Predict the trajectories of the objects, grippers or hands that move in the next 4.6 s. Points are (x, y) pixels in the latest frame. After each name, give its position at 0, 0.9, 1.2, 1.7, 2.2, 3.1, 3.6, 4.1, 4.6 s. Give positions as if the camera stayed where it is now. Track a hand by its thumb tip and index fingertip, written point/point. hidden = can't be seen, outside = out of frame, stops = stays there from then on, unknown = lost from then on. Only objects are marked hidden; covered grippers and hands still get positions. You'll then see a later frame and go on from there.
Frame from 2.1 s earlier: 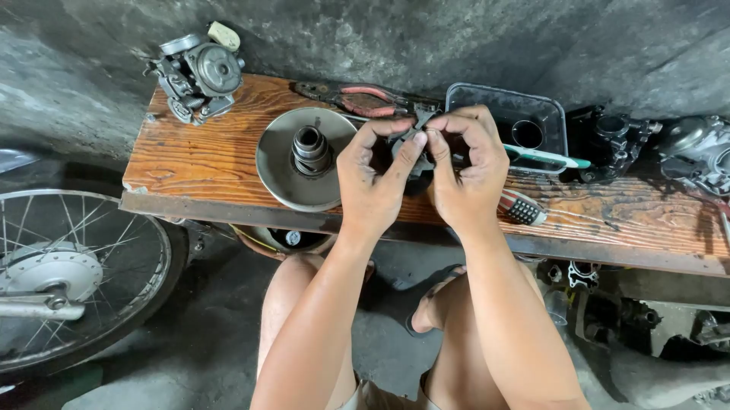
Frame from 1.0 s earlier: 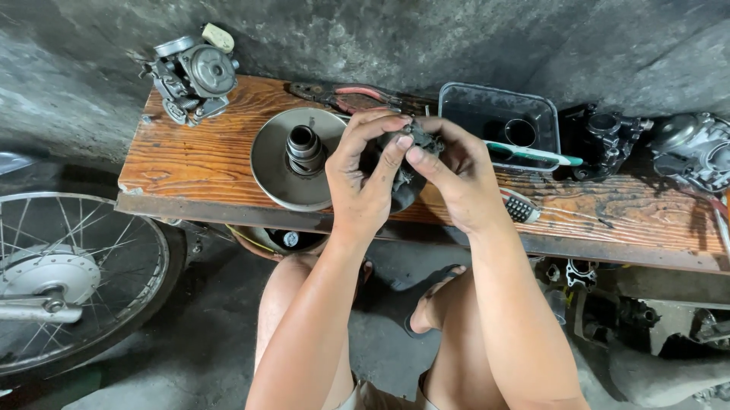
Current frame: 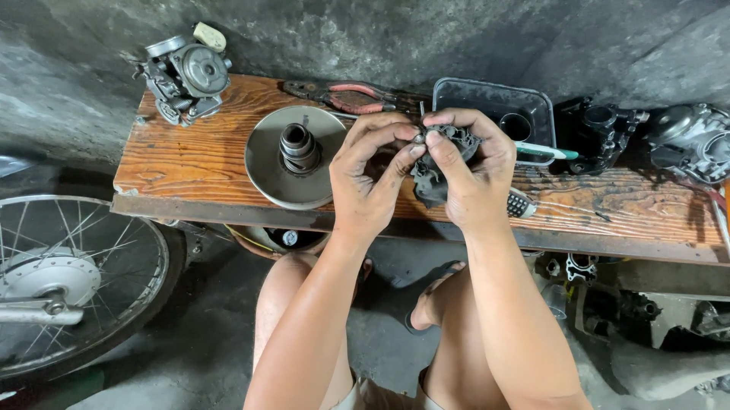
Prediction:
gray cloth rag: (443, 159) (458, 159) (454, 164) (454, 165) (446, 180) (444, 173) (456, 170) (451, 169) (448, 171)
right hand: (433, 132)/(434, 121) (441, 136)/(452, 126) (419, 145)/(420, 136) (424, 141)/(425, 133) (427, 147)/(429, 142) (424, 148)/(426, 143) (435, 148)/(448, 146) (430, 149)/(427, 147) (429, 151)/(427, 147)

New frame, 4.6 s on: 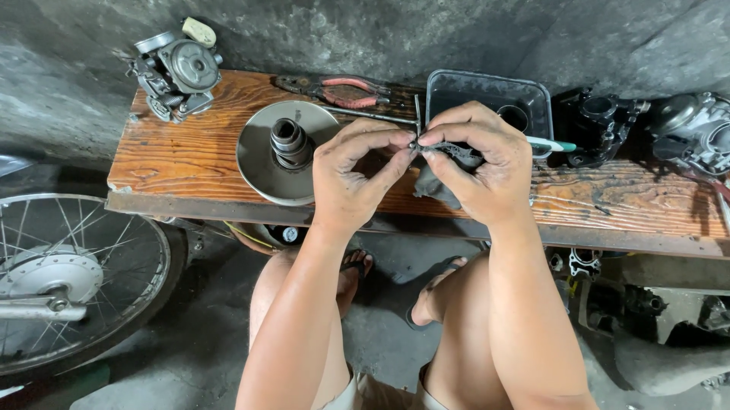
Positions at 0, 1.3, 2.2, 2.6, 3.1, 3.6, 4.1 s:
gray cloth rag: (447, 167) (308, 83) (322, 90) stops
small metal guide pin: (413, 145) (239, 123) (263, 158) (270, 157) stops
left hand: (409, 145)/(407, 137) (246, 135)/(230, 125) (267, 167)/(257, 156) (274, 162)/(263, 155) stops
right hand: (428, 148)/(425, 144) (328, 112)/(321, 75) (306, 137)/(296, 129) (311, 151)/(301, 144) (310, 158)/(298, 151) stops

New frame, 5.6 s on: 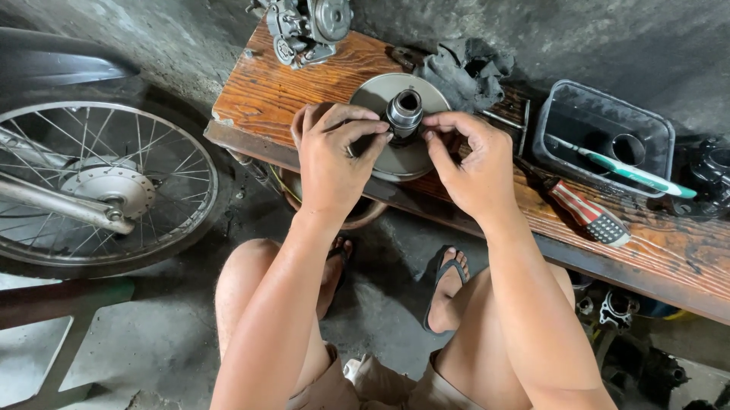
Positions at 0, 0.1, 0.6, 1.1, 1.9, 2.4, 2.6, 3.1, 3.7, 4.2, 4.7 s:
steel double-disc pulley with hub: (401, 125) (401, 125) (401, 125) (401, 125) (399, 124) (402, 105) (408, 99) (429, 105) (427, 107) (434, 101) (437, 101)
left hand: (386, 134)/(387, 130) (386, 134)/(388, 128) (389, 139)/(385, 131) (392, 136)/(385, 130) (382, 135)/(382, 127) (411, 125)/(413, 117) (410, 119)/(415, 106) (424, 131)/(471, 39) (423, 109)/(428, 34) (430, 88)/(427, 32) (437, 89)/(431, 32)
right hand: (431, 134)/(424, 125) (432, 135)/(424, 124) (435, 130)/(429, 120) (451, 135)/(446, 107) (395, 117)/(401, 84) (439, 117)/(442, 91) (447, 114)/(445, 95) (446, 114)/(440, 93) (458, 114)/(446, 94) (458, 105)/(464, 94) (457, 112)/(466, 102)

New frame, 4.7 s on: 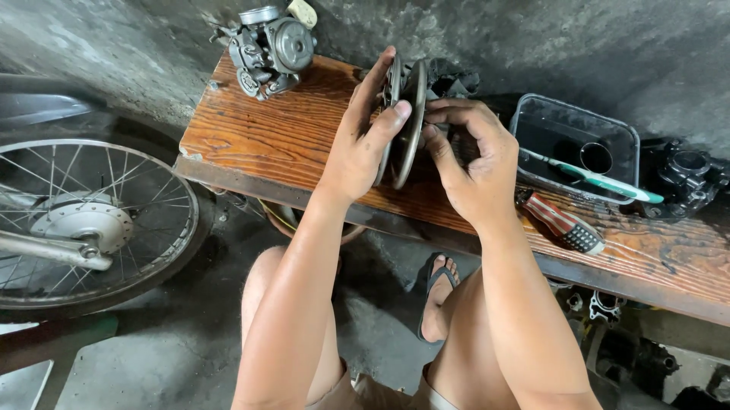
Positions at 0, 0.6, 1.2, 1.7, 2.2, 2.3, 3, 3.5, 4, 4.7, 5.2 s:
left hand: (403, 112)/(394, 57) (403, 108)/(393, 56) (398, 135)/(389, 62) (398, 133)/(388, 62) (395, 137)/(387, 62) (392, 132)/(386, 64) (389, 127)/(382, 68) (395, 127)/(385, 64) (400, 122)/(390, 61) (403, 126)/(386, 58) (391, 122)/(378, 61)
right hand: (424, 133)/(432, 124) (418, 151)/(430, 105) (405, 159)/(414, 121) (404, 160)/(414, 120) (402, 162)/(413, 121) (401, 162)/(410, 121) (413, 148)/(427, 121) (418, 150)/(423, 133) (428, 152)/(430, 135) (431, 146)/(431, 135) (413, 149)/(418, 132)

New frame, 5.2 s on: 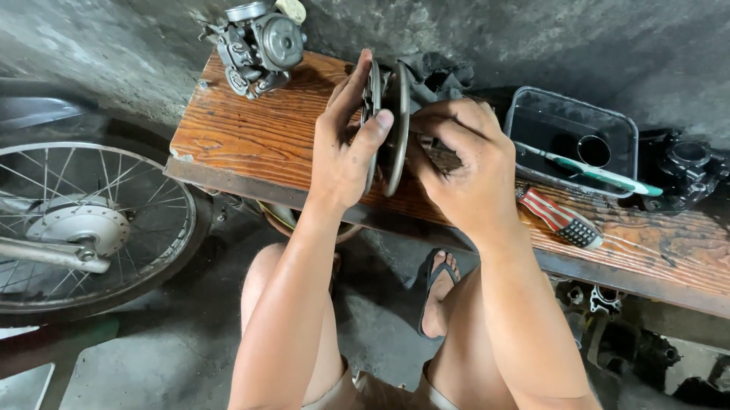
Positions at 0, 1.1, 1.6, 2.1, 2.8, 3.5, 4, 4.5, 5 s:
steel double-disc pulley with hub: (389, 128) (390, 130) (382, 140) (382, 141) (380, 137) (383, 137) (384, 137) (387, 139) (385, 148)
small metal guide pin: hidden hidden hidden hidden hidden hidden (423, 129) (456, 127) (445, 138)
left hand: (385, 122)/(371, 58) (385, 126)/(370, 62) (375, 136)/(371, 73) (374, 135)/(373, 74) (373, 132)/(363, 71) (376, 130)/(364, 71) (376, 130)/(364, 70) (378, 131)/(366, 72) (384, 152)/(368, 73)
right hand: (409, 149)/(413, 132) (404, 158)/(414, 123) (385, 168)/(392, 126) (381, 171)/(389, 129) (393, 156)/(402, 141) (397, 162)/(401, 144) (425, 141)/(430, 127) (458, 139)/(470, 127) (437, 152)/(451, 137)

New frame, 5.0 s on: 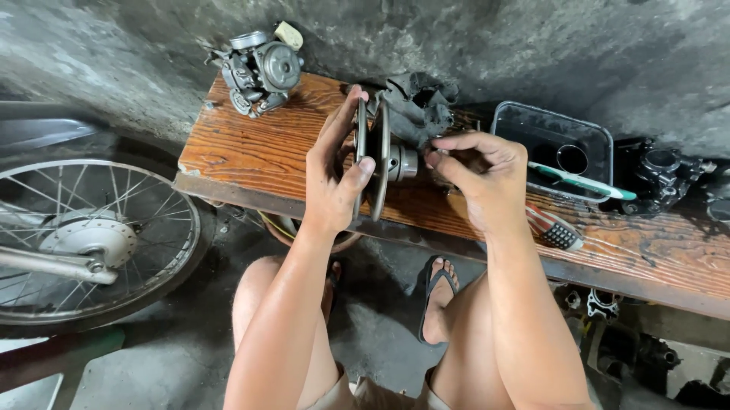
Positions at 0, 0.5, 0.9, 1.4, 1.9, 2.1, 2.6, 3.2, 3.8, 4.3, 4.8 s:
right hand: (424, 162)/(437, 148) (434, 161)/(448, 145) (435, 169)/(442, 165) (432, 173)/(439, 167) (437, 173)/(440, 167) (431, 177)/(437, 169) (430, 183)/(433, 181) (428, 179)/(433, 176) (423, 186)/(430, 174) (422, 186)/(427, 179) (437, 181)/(434, 175)

